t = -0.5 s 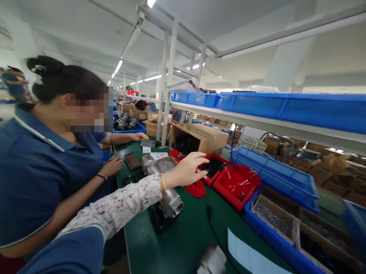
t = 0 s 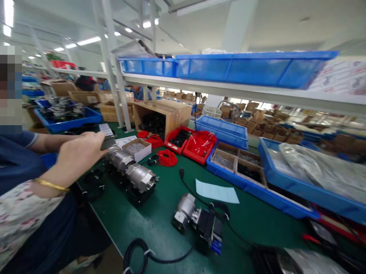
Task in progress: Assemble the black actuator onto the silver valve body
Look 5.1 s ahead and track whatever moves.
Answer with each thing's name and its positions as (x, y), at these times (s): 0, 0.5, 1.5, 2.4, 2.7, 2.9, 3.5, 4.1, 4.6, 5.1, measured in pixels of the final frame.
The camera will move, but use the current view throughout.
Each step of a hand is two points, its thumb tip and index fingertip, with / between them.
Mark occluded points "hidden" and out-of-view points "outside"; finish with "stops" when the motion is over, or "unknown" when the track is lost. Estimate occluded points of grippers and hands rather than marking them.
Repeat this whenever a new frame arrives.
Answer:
silver valve with black actuator base and cable: (197, 221) (197, 221) (200, 222) (200, 221) (199, 221) (201, 220) (201, 218) (194, 213) (194, 212) (189, 208)
black actuator cover: hidden outside outside outside outside outside outside (212, 223) (205, 219) (205, 216)
left hand: (113, 150)/(107, 143) outside (207, 246)/(214, 206) (203, 241)/(210, 201) (202, 241)/(210, 201) (202, 243)/(210, 202) (200, 240)/(208, 198) (194, 244)/(205, 196) (198, 241)/(209, 197) (193, 228)/(200, 191)

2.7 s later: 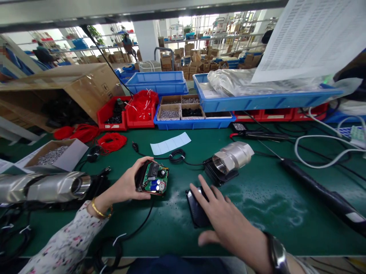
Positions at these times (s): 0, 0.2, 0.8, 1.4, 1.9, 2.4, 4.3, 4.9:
silver valve with black actuator base and cable: (153, 179) (154, 177) (152, 177) (145, 177) (145, 177) (140, 177) (213, 207) (209, 219)
black actuator cover: (198, 207) (197, 203) (193, 221) (154, 178) (151, 177) (149, 175) hidden hidden
left hand: (153, 196)/(153, 158) (153, 197)/(154, 159) (148, 198)/(150, 157) (143, 206)/(147, 158) (148, 199)/(150, 156) (137, 195)/(141, 156) (220, 234)/(224, 220) (189, 238)/(173, 198)
right hand: (202, 229)/(190, 186) (204, 213)/(182, 209) (210, 238)/(192, 198) (159, 193)/(158, 161) (159, 187)/(160, 161) (154, 174)/(151, 175) unknown

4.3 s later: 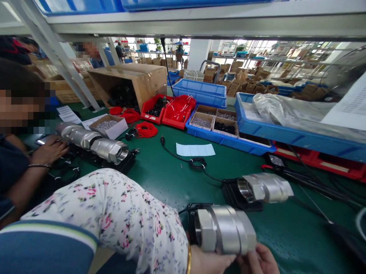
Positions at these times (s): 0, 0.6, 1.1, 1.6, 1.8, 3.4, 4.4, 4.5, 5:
silver valve with black actuator base and cable: (222, 228) (214, 237) (199, 250) (214, 226) stops
small silver screw: hidden hidden (229, 208) (218, 191) (219, 192) hidden hidden hidden hidden
left hand: (226, 257)/(233, 246) (192, 243)/(187, 198) (181, 220)/(196, 203) (224, 186)/(228, 185) (222, 192)/(224, 192) (186, 181)/(190, 182) (179, 162)/(178, 159) (182, 166)/(181, 165) unknown

